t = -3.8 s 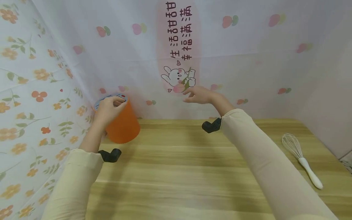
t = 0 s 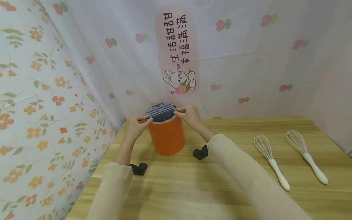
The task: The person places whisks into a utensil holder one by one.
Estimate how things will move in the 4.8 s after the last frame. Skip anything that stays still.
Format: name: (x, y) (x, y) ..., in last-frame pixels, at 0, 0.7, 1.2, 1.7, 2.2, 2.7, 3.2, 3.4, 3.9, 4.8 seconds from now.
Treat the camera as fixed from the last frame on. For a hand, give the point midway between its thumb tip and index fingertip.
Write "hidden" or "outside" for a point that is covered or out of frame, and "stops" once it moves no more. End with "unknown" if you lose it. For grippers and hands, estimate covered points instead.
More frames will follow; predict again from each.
orange utensil holder with gray top: (166, 130) (192, 135) (205, 141) (212, 144) stops
white whisk: (272, 161) (272, 161) (272, 161) (272, 161) (272, 161) (272, 161) (272, 161) (271, 157) (269, 155) (248, 126)
left hand: (154, 118) (178, 122) (190, 127) (197, 132) stops
right hand: (176, 112) (205, 120) (218, 125) (231, 137) (250, 129) (275, 153) (281, 168) (282, 170) (279, 167) (256, 142)

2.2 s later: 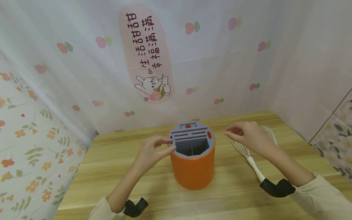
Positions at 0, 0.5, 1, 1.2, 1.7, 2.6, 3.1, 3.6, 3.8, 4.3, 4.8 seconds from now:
white whisk: (250, 159) (250, 159) (250, 159) (249, 160) (247, 158) (225, 136) (200, 131) (171, 130) (167, 132) (169, 141) (172, 145)
right hand: (228, 135) (253, 154) (259, 167) (260, 170) (257, 167) (235, 149) (211, 143) (183, 141) (180, 142) (182, 149) (184, 150)

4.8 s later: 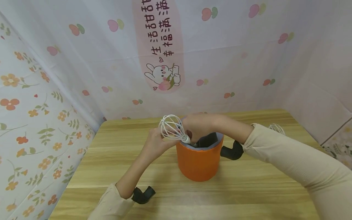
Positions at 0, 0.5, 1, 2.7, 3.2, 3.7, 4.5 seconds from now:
white whisk: (183, 137) (183, 136) (197, 139) stops
white whisk: (277, 130) (277, 130) (277, 130) (277, 130) (277, 130) (291, 151) (286, 147)
right hand: (193, 142) (189, 141) (203, 136) (287, 136) unknown

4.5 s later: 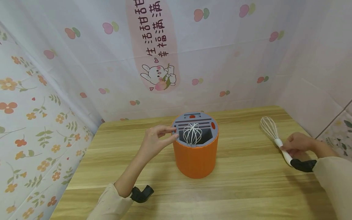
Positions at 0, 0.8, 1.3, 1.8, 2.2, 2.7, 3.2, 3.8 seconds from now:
white whisk: (278, 141) (250, 125) (229, 121) (206, 114) (199, 121) (201, 126) (203, 131) (206, 132)
right hand: (289, 151) (258, 134) (237, 132) (213, 127) (206, 131) (204, 133) (206, 133) (214, 136)

